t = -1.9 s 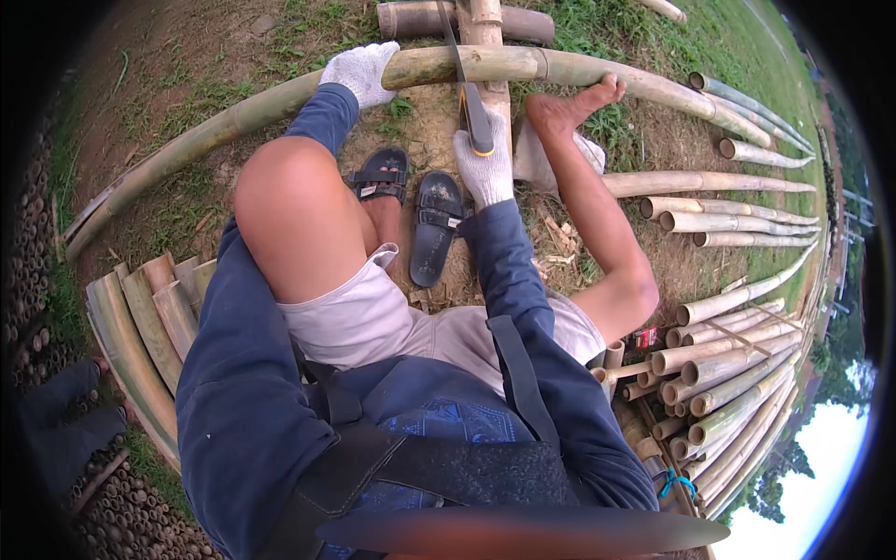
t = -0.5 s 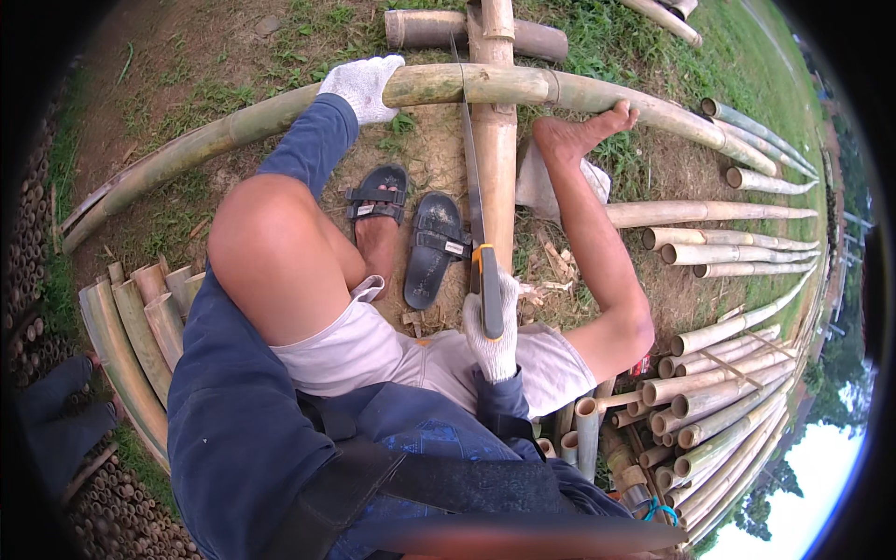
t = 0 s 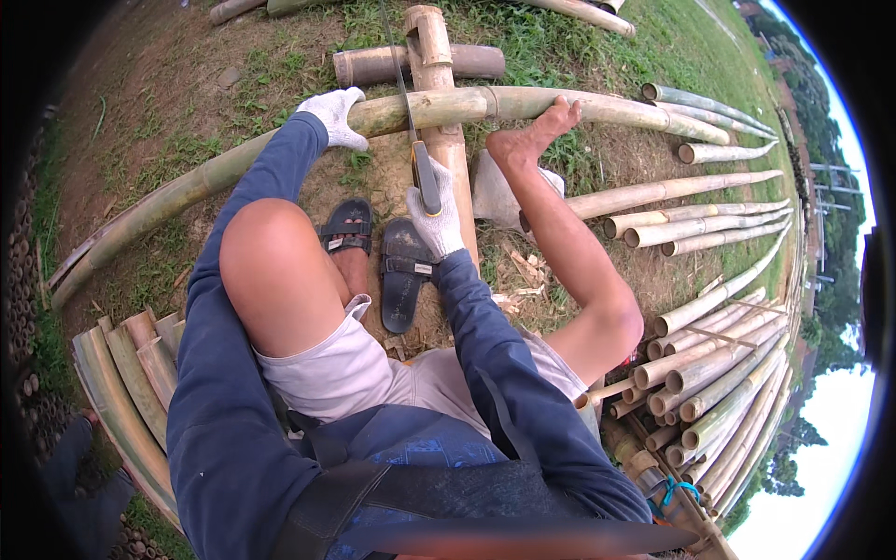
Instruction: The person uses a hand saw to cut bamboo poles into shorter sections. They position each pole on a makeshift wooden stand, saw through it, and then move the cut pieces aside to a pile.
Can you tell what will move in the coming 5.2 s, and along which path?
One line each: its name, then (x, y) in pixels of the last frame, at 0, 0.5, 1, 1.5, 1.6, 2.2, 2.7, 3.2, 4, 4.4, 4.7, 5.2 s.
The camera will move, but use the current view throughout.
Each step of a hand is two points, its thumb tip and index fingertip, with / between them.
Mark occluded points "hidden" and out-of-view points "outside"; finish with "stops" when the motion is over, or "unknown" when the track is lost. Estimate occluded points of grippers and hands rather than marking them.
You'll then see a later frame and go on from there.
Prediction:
hand saw with yellow and black handle: (417, 147) (436, 219) (417, 153) (419, 154) (427, 184) (419, 169) (429, 211) (399, 214) (437, 294) stops
thick green bamboo section: (203, 182) (211, 183) (210, 185) (227, 188) (225, 189) (210, 200) (200, 217) (196, 259) (195, 244) (179, 214) (106, 275) outside
left hand: (369, 143)/(368, 96) (388, 138)/(386, 108) (387, 147)/(386, 110) (393, 156)/(389, 116) (393, 155)/(389, 118) (387, 157)/(385, 115) (387, 169)/(386, 122) (384, 224)/(395, 166) (148, 237)/(164, 220) (163, 215)/(171, 196) (84, 344)/(82, 318) (175, 558)/(169, 549)
right hand: (410, 193)/(427, 160) (439, 282)/(458, 243) (408, 185)/(427, 155) (416, 209)/(433, 178) (426, 233)/(443, 200) (414, 218)/(431, 186) (430, 257)/(444, 225) (400, 262)/(409, 233) (520, 145)/(533, 120) (620, 145)/(601, 130) (578, 4)/(571, 2) unknown

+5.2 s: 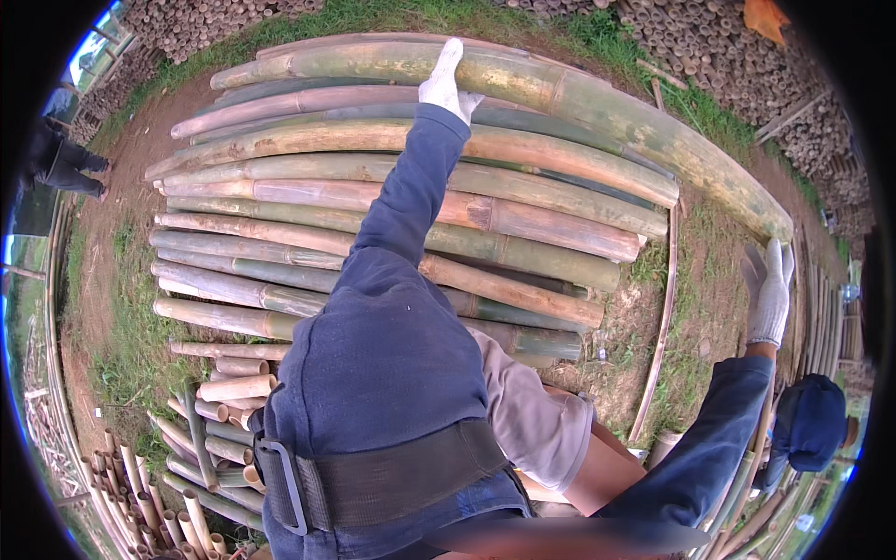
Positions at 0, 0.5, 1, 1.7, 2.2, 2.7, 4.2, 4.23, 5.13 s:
thick green bamboo section: (511, 77) (461, 49) (488, 31) (488, 31) (488, 31) hidden hidden hidden hidden
left hand: (455, 48)/(455, 44) (413, 29)/(400, 49) (496, 98)/(476, 77) (575, 109)/(578, 95) (653, 384)/(671, 374) (606, 490)/(634, 491) (654, 458)/(680, 476) (658, 473)/(683, 494) outside
right hand: (779, 246)/(777, 241) (742, 284)/(739, 275) (710, 357)/(709, 348) (681, 478)/(690, 464) (554, 552)/(558, 546) (482, 496)/(485, 491) outside outside outside

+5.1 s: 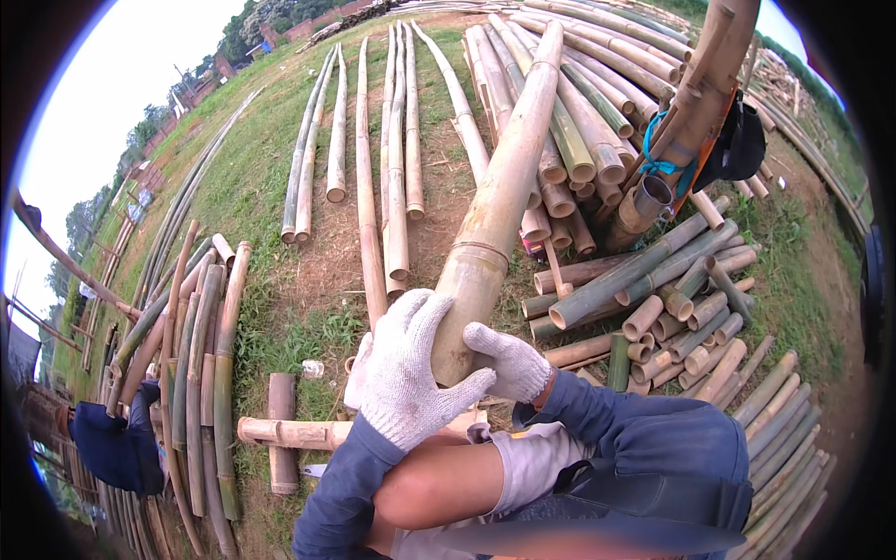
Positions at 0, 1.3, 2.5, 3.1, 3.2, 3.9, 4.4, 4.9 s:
pale green-tan bamboo pole: (504, 189) (588, 65) hidden hidden hidden hidden hidden hidden
long tan bamboo pole: (365, 182) (365, 182) (365, 182) (365, 182) (365, 182) (365, 182) (356, 257) (359, 276)
left hand: (477, 375)/(445, 303) (394, 406)/(373, 365) (385, 426)/(371, 390) (381, 442)/(381, 416) (381, 440)/(384, 421) (393, 452)/(376, 421) (401, 369)/(380, 358) (409, 361)/(399, 355)
right hand: (471, 334)/(433, 327) (596, 88)/(614, 61) (509, 438)/(507, 422) (511, 441)/(510, 427) (514, 441)/(513, 427) (507, 438)/(502, 435) (507, 438)/(510, 429) (511, 438)/(515, 427)

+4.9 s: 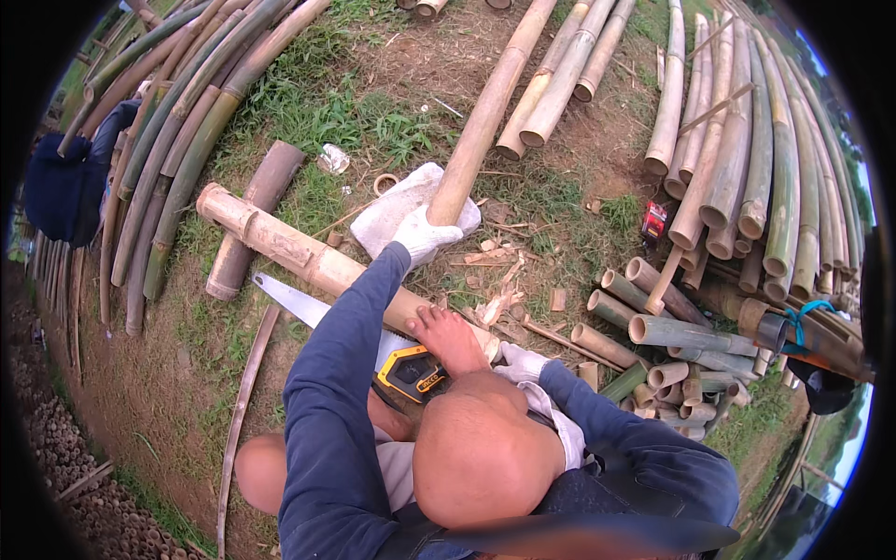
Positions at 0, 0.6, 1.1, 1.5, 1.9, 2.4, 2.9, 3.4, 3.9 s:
hand saw with yellow and black handle: (384, 350) (384, 350) (384, 350) (384, 350) (384, 350) (349, 334) (366, 323) (374, 328) (374, 356)
long tan bamboo pole: (490, 105) (304, 87) (261, 245) (293, 201) (218, 180) (304, 117) (270, 223) (267, 226) (276, 217)
left hand: (463, 233)/(449, 211) (201, 317)/(177, 284) (236, 413)/(208, 392) (263, 359)/(235, 323) (188, 397)/(146, 374) (234, 372)/(208, 356) (257, 363)/(232, 349) (257, 374)/(232, 354) (257, 387)/(233, 358)
right hand: (492, 373)/(499, 360) (491, 363)/(495, 354) (438, 323)/(428, 313) (435, 309)/(425, 283) (344, 192)/(325, 175) (352, 352)/(357, 339) (396, 375)/(381, 354) (449, 388)/(431, 373) (397, 383)/(374, 373)

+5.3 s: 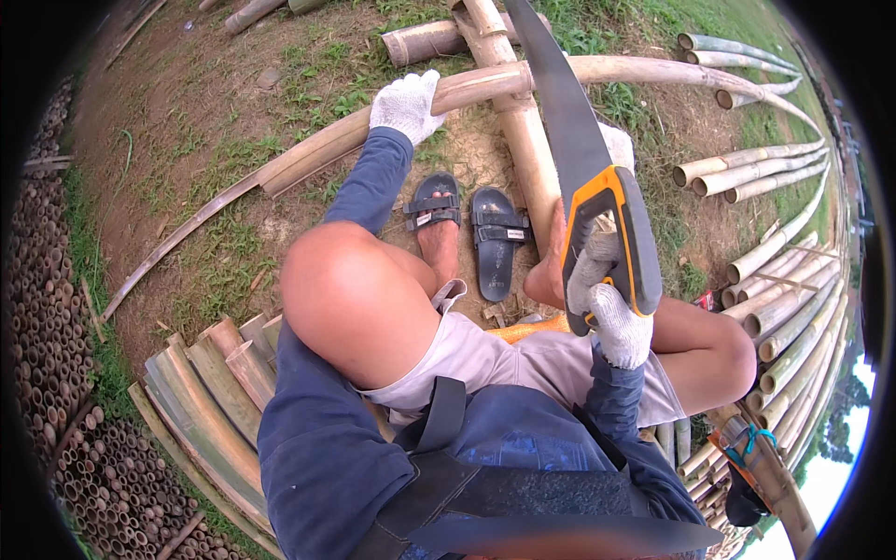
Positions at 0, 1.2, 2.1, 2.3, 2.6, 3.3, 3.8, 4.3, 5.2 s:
hand saw with yellow and black handle: (584, 161) (531, 200) (542, 223) (522, 149) (528, 179) (550, 255) (522, 174) (491, 60) (540, 214)
long tan bamboo pole: (511, 78) (542, 66) (548, 68) (549, 67) (551, 67) (551, 68) (557, 68) (539, 67) (536, 72)
left hand: (444, 111)/(434, 80) (439, 114)/(413, 80) (447, 113)/(425, 79) (448, 111)/(424, 77) (442, 110)/(425, 81) stops
right hand: (574, 293)/(596, 241) (528, 250)/(549, 212) (548, 291)/(566, 254) (519, 187)/(534, 149) (524, 223)/(543, 184) (548, 301)/(568, 263) (522, 218)/(540, 180) (491, 109)/(506, 81) (549, 289)/(569, 252)

